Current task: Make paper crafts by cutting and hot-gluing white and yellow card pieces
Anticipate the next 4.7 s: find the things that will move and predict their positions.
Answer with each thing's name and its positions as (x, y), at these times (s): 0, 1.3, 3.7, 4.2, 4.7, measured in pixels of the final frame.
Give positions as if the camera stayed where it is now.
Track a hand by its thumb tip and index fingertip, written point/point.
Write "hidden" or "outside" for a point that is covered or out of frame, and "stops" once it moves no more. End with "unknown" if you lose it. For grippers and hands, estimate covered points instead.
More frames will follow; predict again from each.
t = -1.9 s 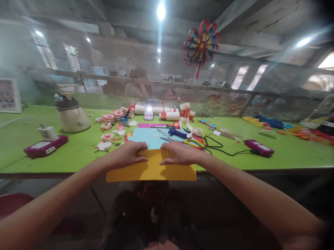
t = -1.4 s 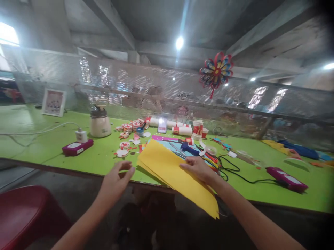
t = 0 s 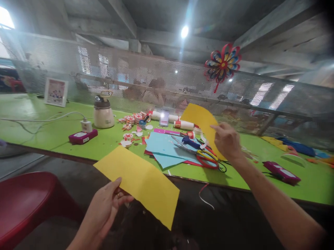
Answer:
plain yellow card sheet: (140, 181) (155, 148) hidden hidden hidden
plain yellow card sheet: (202, 124) (199, 155) (164, 132) (166, 135) (176, 151)
stack of blue and red card sheets: (168, 149) (174, 138) (164, 144) (163, 146) (161, 148)
left hand: (127, 180)/(129, 179) (141, 152)/(142, 150) unknown
right hand: (215, 133)/(208, 127) (179, 138)/(179, 135) (176, 149)/(177, 152) (176, 151)/(176, 155) (171, 160)/(170, 157)

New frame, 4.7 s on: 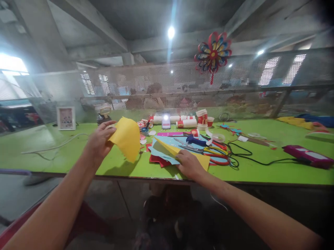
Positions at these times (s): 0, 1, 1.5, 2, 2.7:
yellow card sheet with ragged cut edge: (127, 138) (133, 158) (136, 172) (132, 174) (98, 162)
plain yellow card sheet: (180, 153) (168, 147) (172, 150) (176, 159) (166, 147)
stack of blue and red card sheets: (164, 153) (169, 153) (173, 148) (168, 143) (165, 154)
left hand: (117, 127)/(116, 121) (117, 146)/(118, 137) (118, 172)/(115, 162) (117, 178)/(117, 169) (88, 181)/(84, 170)
right hand: (177, 163)/(176, 160) (178, 171)/(174, 161) (179, 161)/(178, 161) (180, 147)/(182, 149) (173, 169)/(177, 158)

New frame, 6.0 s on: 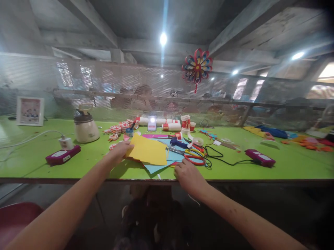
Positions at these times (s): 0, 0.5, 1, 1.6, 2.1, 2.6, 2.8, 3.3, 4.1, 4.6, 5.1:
yellow card sheet with ragged cut edge: (148, 150) (147, 155) (167, 169) (160, 154) (163, 155) (161, 159) (162, 160) (163, 159) (167, 165) stops
left hand: (138, 144)/(139, 144) (130, 148)/(136, 144) (155, 141)/(154, 144) (153, 135)/(153, 136) (152, 140)/(154, 138) (155, 138)/(157, 147) (157, 142)/(159, 149) (157, 145)/(158, 150) (159, 148)/(160, 155) (160, 150)/(159, 156) (163, 149)/(161, 156)
right hand: (178, 173)/(177, 176) (176, 145)/(173, 142) (162, 134)/(160, 136) (163, 134)/(162, 132) (168, 138)/(166, 136) (165, 142)/(163, 141) (165, 144)/(163, 142) (166, 144)/(161, 140) (162, 148)/(163, 150) stops

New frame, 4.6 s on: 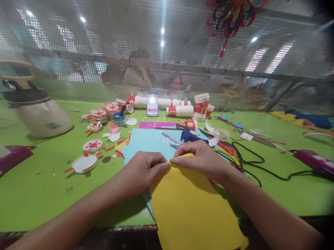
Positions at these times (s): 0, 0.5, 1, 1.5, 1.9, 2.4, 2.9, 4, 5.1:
yellow card sheet with ragged cut edge: (192, 208) (192, 211) (189, 207) (190, 204) (196, 206) (192, 206) (194, 208) (202, 201) (199, 222)
left hand: (169, 165)/(167, 175) (179, 168)/(172, 175) (177, 169)/(169, 177) (176, 168)/(169, 176) (178, 167)/(171, 175) (175, 166)/(166, 178) (174, 168)/(168, 180) (168, 172)/(176, 168) (173, 170)/(167, 179)
right hand: (174, 162)/(177, 166) (174, 164)/(177, 168) (175, 160)/(177, 165) (176, 148)/(177, 157) (172, 159)/(177, 160) (172, 158)/(178, 160) (171, 164)/(176, 164) (183, 150)/(187, 152) (181, 162)/(183, 166)

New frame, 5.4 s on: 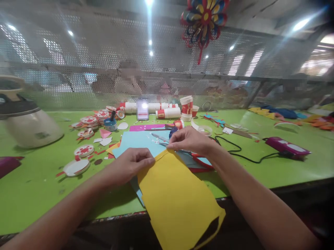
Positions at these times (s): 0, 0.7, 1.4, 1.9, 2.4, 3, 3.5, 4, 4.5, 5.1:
yellow card sheet with ragged cut edge: (176, 198) (181, 196) (181, 194) (135, 181) (133, 195) (131, 194) (142, 202) (151, 206) (153, 213) (153, 214)
scissors with red and yellow handles: (198, 158) (198, 158) (198, 158) (198, 158) (193, 155) (210, 143) (316, 187) hidden hidden hidden
left hand: (156, 160)/(153, 170) (153, 170)/(144, 175) (149, 173)/(143, 176) (119, 204)/(115, 199) (128, 230)/(126, 211) (129, 227)/(129, 221) (140, 239)/(138, 238) outside outside outside
right hand: (169, 148)/(170, 150) (169, 144)/(173, 148) (160, 135)/(159, 137) (213, 159)/(210, 161) (196, 159)/(193, 152) (212, 152)/(200, 132) (253, 167)/(229, 148) unknown

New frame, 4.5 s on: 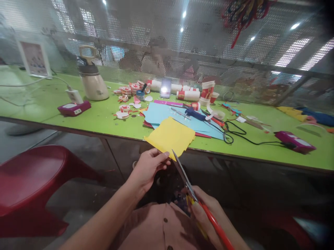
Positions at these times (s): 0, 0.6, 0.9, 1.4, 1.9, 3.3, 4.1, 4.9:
scissors with red and yellow handles: (196, 199) (194, 199) (193, 199) (194, 200) (193, 200) (193, 200) (190, 200) (188, 200)
right hand: (191, 200)/(183, 196) (188, 199)/(180, 197) (189, 199)/(181, 198) (189, 198)/(181, 199) (189, 199)/(181, 202) (193, 193)/(179, 200) (188, 194)/(178, 203) (186, 196)/(177, 204)

